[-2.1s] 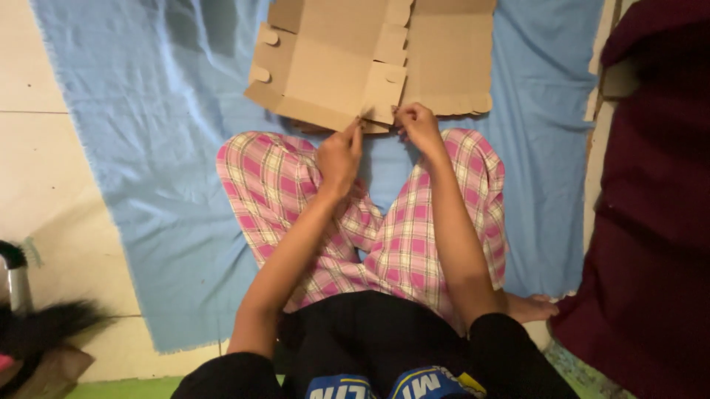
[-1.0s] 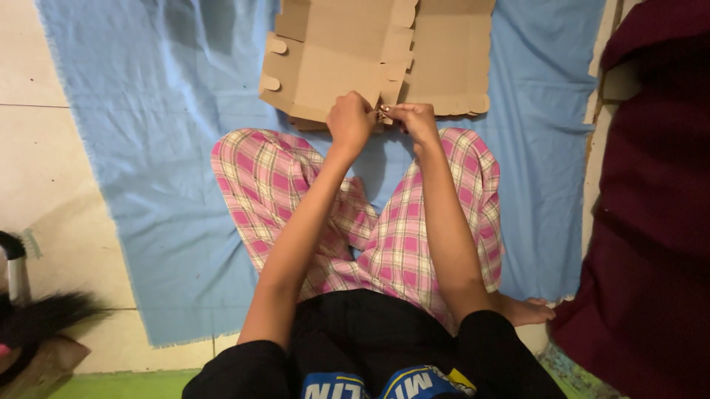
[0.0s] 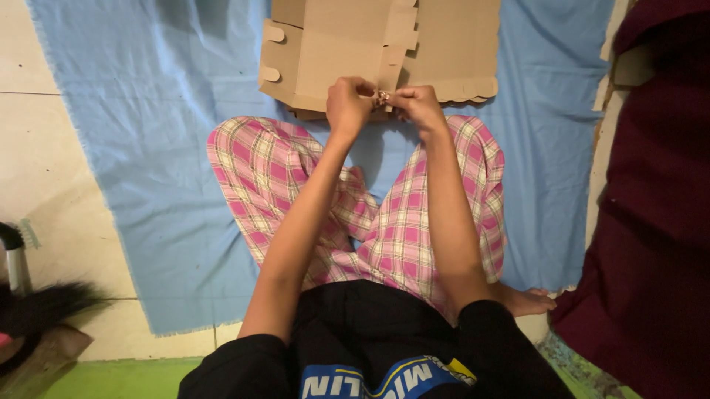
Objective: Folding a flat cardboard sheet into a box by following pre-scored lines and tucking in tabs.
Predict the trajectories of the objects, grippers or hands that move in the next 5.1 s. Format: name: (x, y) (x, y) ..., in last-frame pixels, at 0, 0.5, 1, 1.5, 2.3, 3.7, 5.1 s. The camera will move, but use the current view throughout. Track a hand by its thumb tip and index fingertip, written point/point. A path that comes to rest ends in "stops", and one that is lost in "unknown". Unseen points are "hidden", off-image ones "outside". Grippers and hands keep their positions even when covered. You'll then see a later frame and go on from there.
brown cardboard box blank: (339, 49) (337, 50) (336, 50) (339, 50) (345, 50) (386, 53) (390, 50)
left hand: (373, 101)/(372, 92) (365, 93)/(373, 85) (372, 99)/(373, 88) (377, 101)/(374, 87) (317, 54)/(325, 46) (325, 98)/(320, 76) (335, 88)/(327, 64)
right hand: (388, 99)/(390, 100) (395, 91)/(393, 90) (394, 97)/(390, 93) (391, 96)/(389, 93) (384, 89)/(391, 98) (375, 77)/(375, 83) (366, 77)/(369, 79)

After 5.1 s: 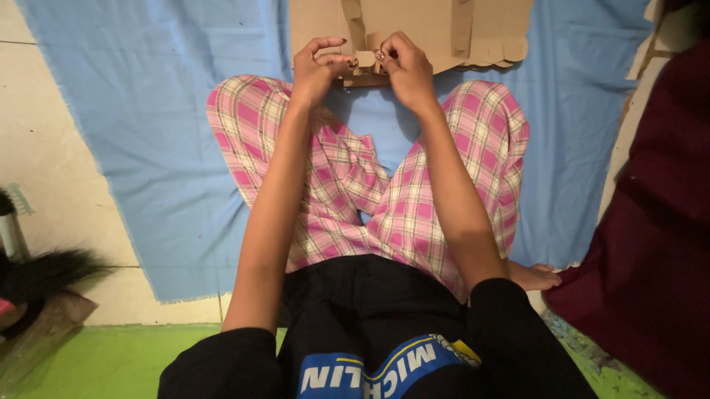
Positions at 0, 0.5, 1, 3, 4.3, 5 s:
brown cardboard box blank: (408, 27) (410, 24) (412, 25) (382, 44) (373, 17) (368, 17)
left hand: (347, 67)/(340, 40) (348, 66)/(342, 38) (353, 63)/(347, 35) outside (409, 60)/(411, 51) (411, 56)/(412, 42)
right hand: (381, 55)/(385, 59) (379, 56)/(380, 38) (380, 56)/(375, 39) (424, 35)/outside (426, 37)/(424, 43) (420, 35)/(418, 39)

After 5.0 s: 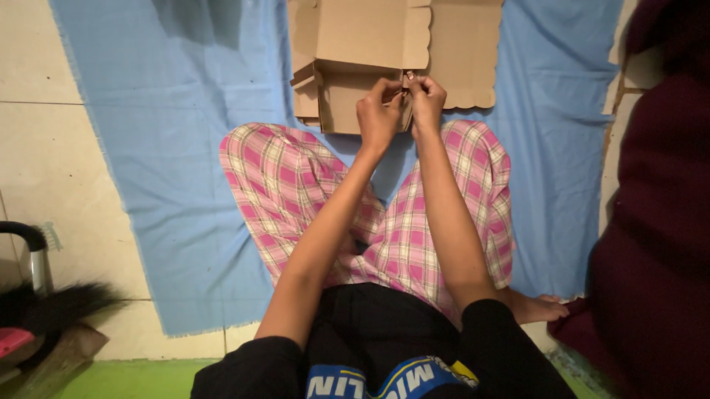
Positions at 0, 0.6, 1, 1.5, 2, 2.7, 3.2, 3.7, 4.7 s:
brown cardboard box blank: (362, 64) (359, 64) (365, 59) (361, 61) (355, 60) (357, 68) (375, 74) (384, 83) (382, 105)
left hand: (402, 98)/(401, 86) (398, 97)/(396, 76) (401, 96)/(402, 79) (402, 102)/(399, 90) (316, 97)/(297, 80) (320, 104)/(308, 83) (327, 117)/(325, 110) (330, 128)/(329, 125) (323, 120)/(323, 116)
right hand: (410, 76)/(408, 81) (418, 83)/(418, 79) (411, 86)/(415, 81) (396, 85)/(402, 87) (396, 89)/(403, 86) (370, 87)/(377, 72) (303, 100)/(315, 94) (341, 70)/(338, 64) (349, 119)/(348, 116)

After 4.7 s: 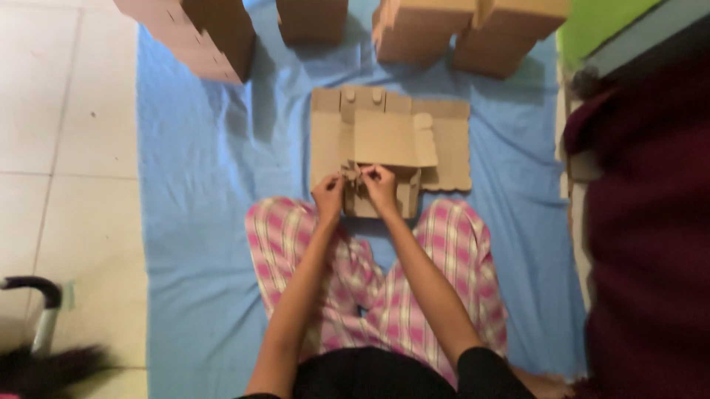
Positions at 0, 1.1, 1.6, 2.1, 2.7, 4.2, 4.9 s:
brown cardboard box blank: (387, 166) (386, 152) (389, 156) (383, 157) (385, 154) (375, 163) (373, 170)
left hand: (342, 176)/(342, 175) (346, 164)/(346, 163) (351, 166)/(347, 164) (351, 169)/(348, 169) (357, 170)/(349, 166) (391, 170)/(381, 179) (421, 162)/(416, 164)
right hand: (362, 176)/(361, 173) (355, 168)/(363, 155) (360, 167)/(362, 161) (357, 168)/(358, 162) (375, 161)/(373, 158) (423, 144)/(425, 145) (423, 153)/(426, 153)

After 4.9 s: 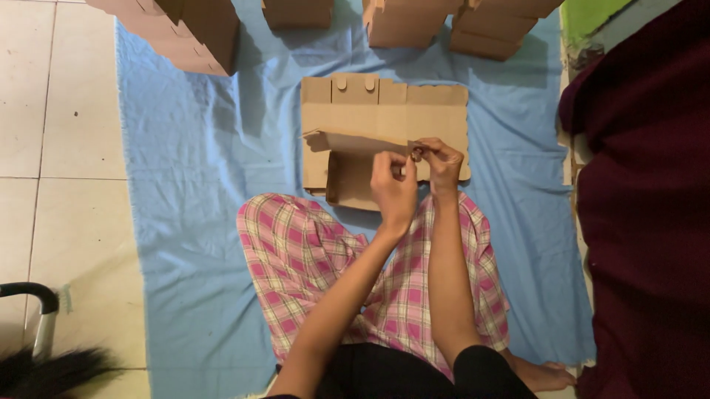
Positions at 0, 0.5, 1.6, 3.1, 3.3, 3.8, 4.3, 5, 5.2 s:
brown cardboard box blank: (364, 168) (364, 167) (365, 168) (365, 166) (371, 164) (376, 158) (380, 159) (383, 153) (382, 150)
left hand: (412, 161)/(406, 163) (402, 157)/(407, 152) (406, 158)/(412, 151) (386, 168)/(379, 153) (355, 164)/(316, 150) (332, 147)/(326, 140) (339, 154)/(341, 147) (326, 153)/(336, 143) (326, 152)/(335, 144)
right hand: (416, 148)/(419, 148) (414, 150)/(418, 150) (424, 151)/(424, 152) (402, 150)/(416, 144) (415, 139)/(426, 138) (417, 141)/(428, 126) (347, 157)/(350, 164) (347, 160)/(353, 158) (358, 155)/(360, 156)

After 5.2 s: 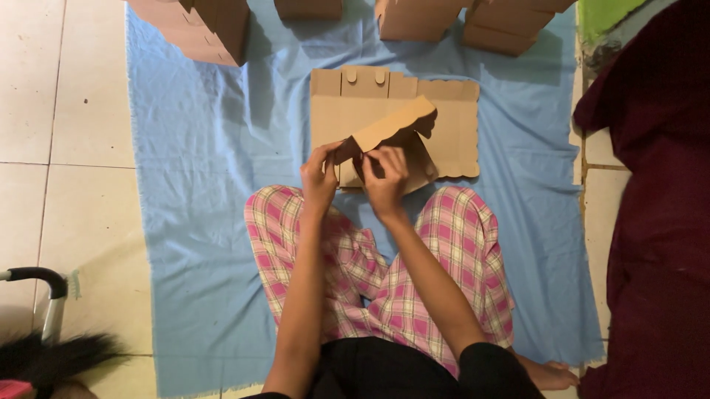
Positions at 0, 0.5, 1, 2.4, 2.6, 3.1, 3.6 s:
left hand: (333, 151)/(343, 144) (346, 155)/(350, 152) (353, 161)/(353, 158) (359, 171)/(358, 164) (357, 165)/(358, 161) (358, 159)/(362, 155) (358, 153)/(361, 150)

